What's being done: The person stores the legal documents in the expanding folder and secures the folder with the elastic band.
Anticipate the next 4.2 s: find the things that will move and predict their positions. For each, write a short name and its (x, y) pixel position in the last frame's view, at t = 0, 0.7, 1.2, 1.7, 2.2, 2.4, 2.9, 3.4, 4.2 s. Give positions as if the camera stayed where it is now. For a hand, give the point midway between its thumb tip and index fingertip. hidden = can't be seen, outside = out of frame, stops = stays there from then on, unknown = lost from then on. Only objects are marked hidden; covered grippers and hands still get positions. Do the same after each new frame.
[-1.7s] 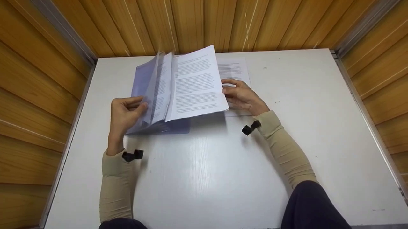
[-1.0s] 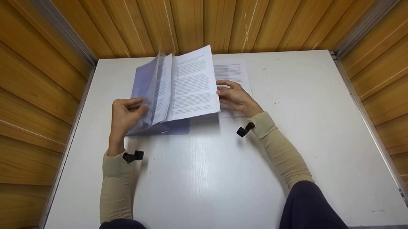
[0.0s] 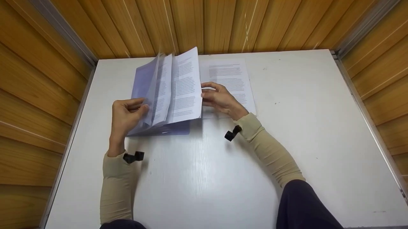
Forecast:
white printed document: (183, 89) (179, 90) (176, 91) (174, 91) (172, 91) (172, 91) (171, 91) hidden hidden
right hand: (203, 93) (194, 94) (187, 96) (183, 96) (177, 97) stops

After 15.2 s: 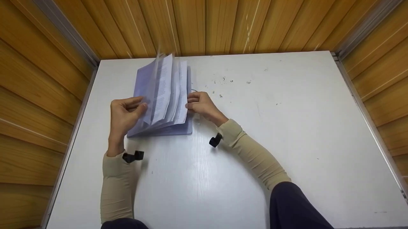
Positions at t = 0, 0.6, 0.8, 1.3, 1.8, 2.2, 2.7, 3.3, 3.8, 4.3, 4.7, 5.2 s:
left hand: (148, 104) (148, 104) (148, 104) (149, 104) (157, 106) (165, 109) (174, 110) (182, 114) stops
right hand: (189, 104) (184, 105) (182, 105) (183, 106) (194, 107) (203, 102) (209, 99) (209, 99) (210, 99) (210, 98) (207, 100) (205, 100)

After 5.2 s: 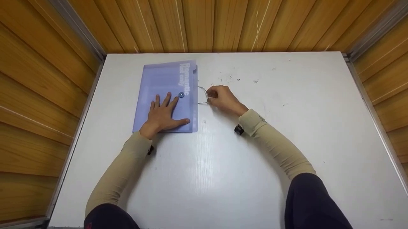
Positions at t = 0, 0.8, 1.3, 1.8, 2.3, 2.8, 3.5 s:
right hand: (211, 99) (194, 95) (187, 95) stops

